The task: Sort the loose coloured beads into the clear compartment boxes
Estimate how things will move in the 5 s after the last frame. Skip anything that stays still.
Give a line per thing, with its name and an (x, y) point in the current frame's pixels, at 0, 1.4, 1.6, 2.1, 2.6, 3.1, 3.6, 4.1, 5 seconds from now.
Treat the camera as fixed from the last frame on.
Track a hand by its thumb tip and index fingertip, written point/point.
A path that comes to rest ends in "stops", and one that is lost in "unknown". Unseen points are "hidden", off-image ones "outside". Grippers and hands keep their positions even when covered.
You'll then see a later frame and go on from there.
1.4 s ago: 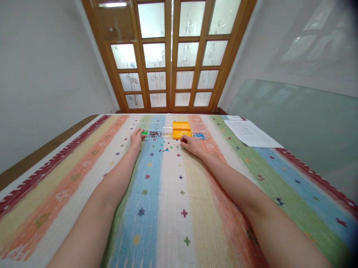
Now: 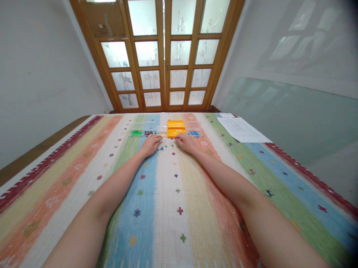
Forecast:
green bead: (166, 147) (166, 147) (166, 147) (167, 147) (161, 140) (138, 131) hidden hidden hidden
left hand: (159, 142)/(165, 140) (164, 148)/(169, 147) (165, 148)/(169, 146) (166, 148)/(169, 148) (160, 143)/(162, 143) (138, 132)/(139, 130) (138, 133)/(137, 129) (160, 145)/(163, 144) (160, 144)/(163, 146)
right hand: (177, 140)/(174, 140) (178, 135)/(174, 135) (180, 135)/(177, 131) (177, 138)/(175, 135) (177, 138)/(175, 136) (176, 139)/(173, 138) (175, 139)/(173, 139) (176, 139)/(174, 141) (183, 148)/(183, 148)

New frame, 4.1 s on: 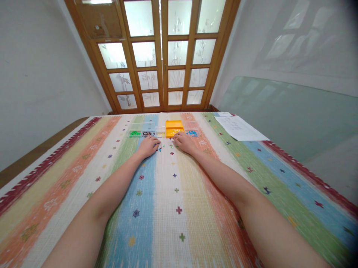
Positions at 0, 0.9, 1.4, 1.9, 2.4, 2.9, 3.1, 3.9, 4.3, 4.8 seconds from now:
dark red bead: hidden hidden hidden hidden hidden (159, 145) (159, 145) (154, 139) stops
left hand: (159, 145)/(162, 144) (158, 144)/(162, 146) (161, 146)/(164, 147) (158, 145)/(160, 146) (159, 145)/(159, 146) (159, 146)/(160, 147) (159, 146)/(160, 147) (153, 141)/(155, 141) stops
right hand: (174, 139)/(172, 141) (182, 147)/(182, 148) (178, 144)/(176, 144) (174, 148)/(173, 147) (174, 146)/(174, 146) (175, 145)/(173, 145) (179, 139)/(175, 139) (162, 154)/(159, 152) (164, 153)/(160, 151) (166, 150)/(166, 150)

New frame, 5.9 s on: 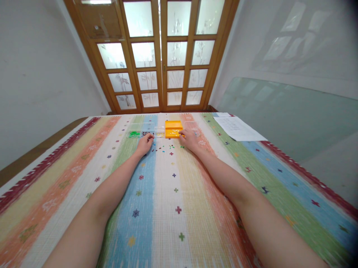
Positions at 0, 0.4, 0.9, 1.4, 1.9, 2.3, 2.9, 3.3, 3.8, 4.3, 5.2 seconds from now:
dark red bead: (159, 148) (159, 148) (159, 148) (160, 148) (156, 139) (149, 134) hidden hidden hidden hidden hidden
left hand: (152, 139)/(154, 139) (156, 142)/(158, 141) (159, 145)/(161, 145) (160, 149)/(161, 149) (156, 142)/(156, 143) (149, 137)/(150, 137) (145, 133)/(145, 129) (165, 148)/(168, 145) (165, 149)/(169, 147) (160, 147)/(163, 146) (164, 150)/(168, 150)
right hand: (181, 136)/(179, 134) (178, 138)/(176, 138) (168, 148)/(165, 147) (168, 148)/(165, 150) (181, 134)/(178, 134) (188, 132)/(186, 132) (183, 135)/(181, 135) (179, 137)/(178, 137) (174, 143)/(171, 145) (172, 144)/(169, 145) (177, 138)/(174, 135)

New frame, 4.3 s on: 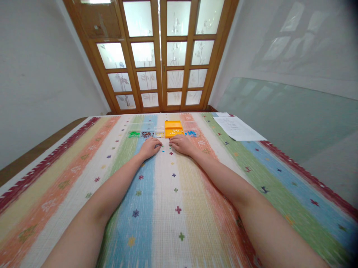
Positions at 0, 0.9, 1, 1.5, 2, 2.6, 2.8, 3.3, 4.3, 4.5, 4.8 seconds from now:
green bead: hidden hidden hidden hidden hidden hidden (165, 146) (163, 146) (137, 133) hidden hidden
left hand: (160, 147)/(162, 146) (164, 150)/(168, 150) (164, 150)/(168, 151) (165, 150)/(169, 151) (163, 148)/(166, 149) (164, 150)/(168, 150) (164, 149)/(168, 149) (161, 147)/(164, 149) (138, 134)/(139, 133) (134, 133)/(133, 129) (145, 138)/(148, 136)
right hand: (172, 144)/(169, 145) (176, 138)/(173, 135) (177, 138)/(173, 134) (176, 138)/(173, 135) stops

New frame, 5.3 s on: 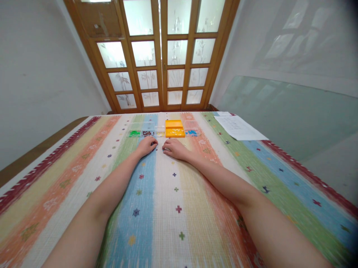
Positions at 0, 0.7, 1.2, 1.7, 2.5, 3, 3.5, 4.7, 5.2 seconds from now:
blue bead: (163, 150) (188, 129) hidden hidden hidden hidden hidden hidden hidden
left hand: (156, 145)/(157, 146) (156, 145)/(157, 146) (156, 145)/(157, 146) (157, 145)/(157, 145) (157, 144)/(157, 145) (157, 144)/(157, 145) (170, 151)/(173, 146) stops
right hand: (164, 152)/(162, 151) (188, 131)/(186, 131) (181, 136)/(179, 133) (179, 136)/(179, 138) (181, 134)/(180, 137) (192, 129)/(190, 132) (178, 136)/(177, 139) (206, 127)/(202, 128) (206, 126)/(202, 128)

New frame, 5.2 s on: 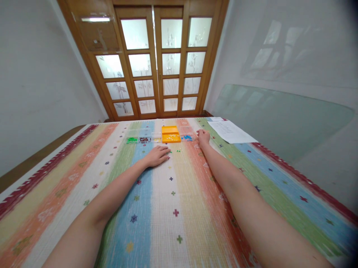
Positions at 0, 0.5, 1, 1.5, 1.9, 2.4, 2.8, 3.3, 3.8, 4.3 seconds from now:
left hand: (169, 157)/(171, 151) (170, 156)/(173, 152) (164, 151)/(168, 147) (170, 155)/(173, 150) (168, 155)/(171, 151) (163, 151)/(163, 150) (162, 152)/(162, 149) (154, 144)/(155, 140) (150, 146)/(153, 145) (154, 150)/(155, 150)
right hand: (200, 131)/(196, 132) (192, 132)/(190, 136) (181, 136)/(181, 139) (180, 137)/(179, 140) (180, 138)/(180, 141) (180, 138)/(180, 142) (180, 138)/(180, 142) (180, 138)/(180, 142) (177, 136)/(178, 140) (169, 143)/(170, 147)

